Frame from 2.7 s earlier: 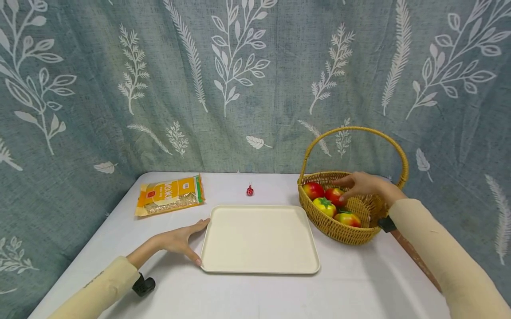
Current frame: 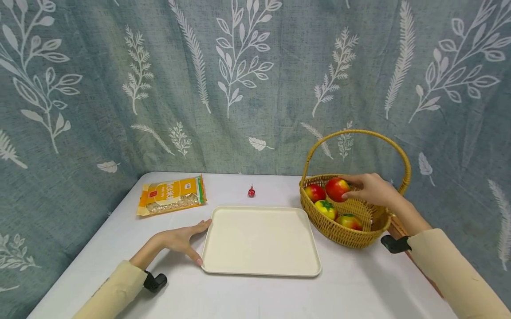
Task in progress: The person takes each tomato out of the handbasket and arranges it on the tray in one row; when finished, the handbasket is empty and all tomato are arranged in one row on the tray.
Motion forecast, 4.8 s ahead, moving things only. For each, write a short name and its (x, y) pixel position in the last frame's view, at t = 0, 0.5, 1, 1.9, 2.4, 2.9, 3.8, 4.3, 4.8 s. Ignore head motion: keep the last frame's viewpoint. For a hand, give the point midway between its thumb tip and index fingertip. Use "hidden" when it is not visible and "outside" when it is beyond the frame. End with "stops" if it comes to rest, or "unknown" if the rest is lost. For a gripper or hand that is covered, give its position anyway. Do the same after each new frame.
red-yellow tomato with green stem: (338, 189) (332, 191) (316, 196) (264, 210) (245, 222) (238, 223) (237, 226) (228, 226) (226, 228)
right hand: (344, 186) (338, 189) (322, 196) (272, 209) (254, 219) (245, 220) (245, 220) (237, 220) (236, 222)

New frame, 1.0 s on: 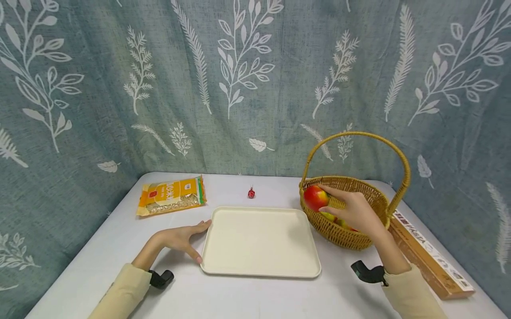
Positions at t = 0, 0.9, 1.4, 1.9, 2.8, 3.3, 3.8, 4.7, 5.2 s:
red-yellow tomato with green stem: (316, 198) (264, 211) (245, 223) (238, 224) (237, 227) (228, 227) (225, 229) stops
right hand: (322, 197) (272, 210) (254, 220) (245, 221) (245, 220) (237, 220) (235, 223) (237, 222) (245, 219)

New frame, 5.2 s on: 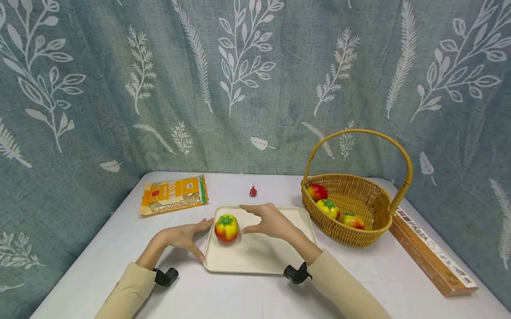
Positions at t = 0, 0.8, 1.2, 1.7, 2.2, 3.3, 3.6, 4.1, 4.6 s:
right hand: (247, 217) (300, 189) (326, 178) (339, 180) (337, 178) (316, 185) (315, 186) (315, 189) (318, 186)

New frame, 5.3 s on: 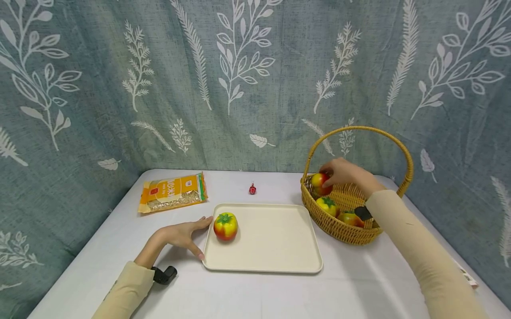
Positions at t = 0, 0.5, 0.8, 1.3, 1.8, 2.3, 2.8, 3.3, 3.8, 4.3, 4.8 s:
red-yellow tomato with green stem: (322, 183) (325, 179) (327, 178) (330, 179) (330, 179) (324, 183) (312, 189) (295, 200) (280, 211) (268, 221) (259, 228)
right hand: (323, 178) (327, 174) (330, 172) (334, 175) (335, 175) (331, 181) (321, 187) (306, 196) (292, 207) (279, 215) (270, 222)

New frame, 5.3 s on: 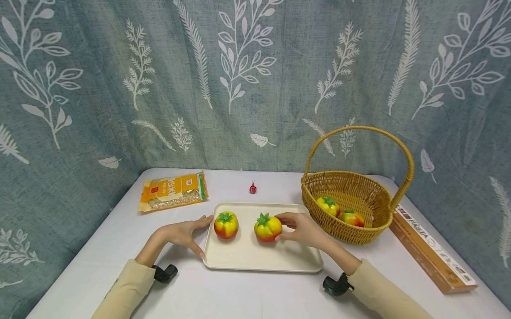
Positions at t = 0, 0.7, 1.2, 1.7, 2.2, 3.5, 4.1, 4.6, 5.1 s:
red-yellow tomato with green stem: (268, 229) (272, 228) (266, 226) (257, 224) (253, 223) stops
right hand: (281, 225) (283, 223) (276, 223) (268, 220) (264, 219) (263, 219) (267, 218) (274, 217) (286, 213)

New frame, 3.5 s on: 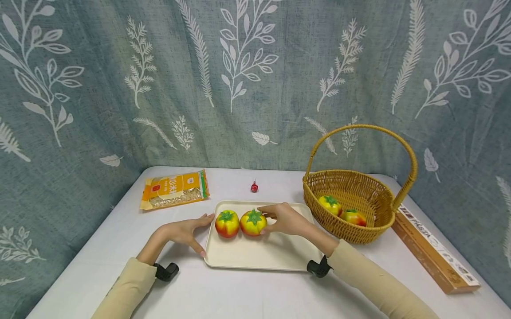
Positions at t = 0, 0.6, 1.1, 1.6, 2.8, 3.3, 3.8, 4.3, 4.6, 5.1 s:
right hand: (265, 218) (268, 217) (276, 216) (288, 212) (320, 202) (327, 199) (332, 198) (331, 200) (331, 200) (333, 195)

